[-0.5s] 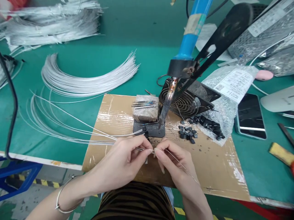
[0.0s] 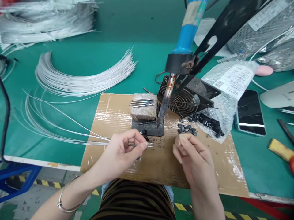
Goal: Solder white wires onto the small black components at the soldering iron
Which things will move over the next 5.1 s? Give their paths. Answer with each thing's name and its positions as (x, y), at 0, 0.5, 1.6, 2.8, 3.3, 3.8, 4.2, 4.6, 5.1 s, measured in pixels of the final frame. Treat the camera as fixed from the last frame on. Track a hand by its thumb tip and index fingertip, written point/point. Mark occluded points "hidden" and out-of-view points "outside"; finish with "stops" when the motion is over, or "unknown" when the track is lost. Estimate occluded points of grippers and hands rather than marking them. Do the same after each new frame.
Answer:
thin silver solder wire: (183, 147) (182, 164) (185, 153) (181, 161) (182, 162) (187, 157) (188, 158) (181, 162) (183, 161)
right hand: (182, 135)/(180, 147) (154, 150)/(150, 151) (184, 140)/(165, 142) (157, 150)/(154, 153) (157, 149)/(153, 152) (158, 147)/(154, 152) (162, 144)/(154, 144) (156, 147)/(152, 147) (157, 147)/(155, 154)

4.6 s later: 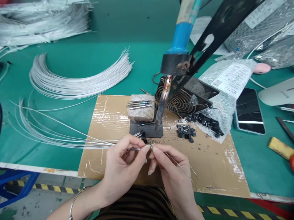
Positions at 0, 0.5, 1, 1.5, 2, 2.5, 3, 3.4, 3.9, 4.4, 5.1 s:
small black component: hidden hidden hidden hidden hidden hidden (191, 139) (190, 138) (187, 147) (156, 148) (157, 145)
thin silver solder wire: (180, 166) (182, 165) (181, 165) (185, 159) (185, 159) (184, 164) (222, 171) (225, 169) (222, 168) (187, 166) (188, 167)
left hand: (147, 148)/(145, 153) (146, 153)/(144, 157) (145, 151)/(144, 155) (145, 151)/(146, 157) (145, 150)/(145, 155) (147, 148)/(147, 154) (144, 145)/(145, 146) (145, 145)/(146, 149) (146, 145)/(146, 149) (152, 149)/(152, 154) (151, 144)/(151, 149)
right hand: (154, 150)/(151, 150) (155, 151)/(154, 158) (155, 151)/(152, 155) (155, 149)/(153, 157) (154, 148)/(154, 157) (157, 151)/(153, 154) (195, 142)/(193, 140) (190, 139)/(191, 141) (187, 142)/(191, 144) (158, 146)/(156, 147) (178, 146)/(161, 136)

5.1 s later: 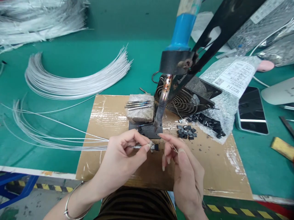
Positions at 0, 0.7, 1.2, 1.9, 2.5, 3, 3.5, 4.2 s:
pair of white wires: (75, 131) (78, 126) stops
small black component: (156, 147) (156, 135) stops
thin silver solder wire: (189, 171) (181, 167) (183, 161) (185, 162) (184, 162) stops
left hand: (151, 147)/(150, 152) (150, 136)/(148, 139) (151, 131)/(151, 134) (151, 132)/(151, 136) (152, 132)/(151, 134) (151, 131)/(151, 134) (151, 133)/(150, 137) (151, 134)/(150, 137)
right hand: (178, 149)/(161, 138) (164, 147)/(166, 156) (165, 142)/(170, 154) (166, 142)/(170, 154) (165, 141)/(169, 154) (165, 141)/(168, 152) (164, 142)/(168, 153) (164, 143)/(167, 154)

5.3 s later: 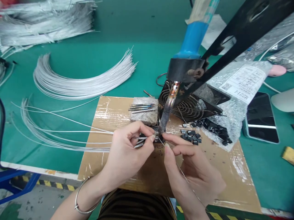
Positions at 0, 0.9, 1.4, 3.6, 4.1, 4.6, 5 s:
thin silver solder wire: (183, 174) (181, 175) (181, 175) hidden hidden (234, 172) (232, 179)
left hand: (154, 138)/(153, 142) (154, 138)/(153, 143) (154, 139)/(153, 143) (109, 85)/(107, 88) (102, 93)/(103, 96) (107, 94)/(112, 95) (92, 80)/(92, 81)

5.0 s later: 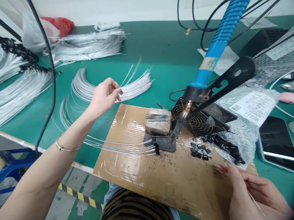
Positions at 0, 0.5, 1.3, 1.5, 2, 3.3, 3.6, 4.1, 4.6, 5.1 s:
pair of white wires: (97, 101) (83, 123) (87, 146) (89, 144) (97, 137) (111, 130) (114, 131) stops
thin silver solder wire: (243, 198) (239, 208) (182, 187) (189, 187) (185, 191) (185, 179) (192, 173) (187, 189) (208, 173) (189, 172)
left hand: (120, 90)/(120, 91) (101, 122)/(100, 127) (120, 163)/(121, 172) (120, 159)/(122, 169) (129, 159)/(124, 167) (159, 164)/(154, 173) (160, 158)/(155, 163) (164, 164)/(160, 169) (161, 159)/(158, 165) (161, 156)/(158, 162)

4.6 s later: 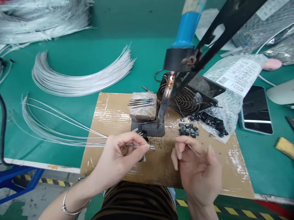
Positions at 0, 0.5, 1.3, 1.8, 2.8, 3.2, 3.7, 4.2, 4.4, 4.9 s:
thin silver solder wire: (196, 153) (177, 156) (181, 165) (183, 164) (184, 165) (182, 165) (186, 160) (185, 166) (187, 164) (222, 173)
left hand: (148, 147)/(146, 154) (148, 145)/(146, 151) (150, 146)/(147, 155) (150, 146)/(148, 155) (150, 143)/(149, 148) (150, 143)/(149, 150) (151, 147)/(151, 154) (150, 144)/(151, 150) (150, 146)/(150, 152) (150, 143)/(150, 147)
right hand: (208, 144)/(177, 141) (179, 145)/(159, 146) (157, 148)/(154, 150) (159, 148)/(154, 151) (161, 145)/(155, 144) (157, 146)/(154, 147) (158, 149)/(157, 155) (159, 146)/(156, 150) (158, 145)/(154, 149) (196, 135)/(198, 138)

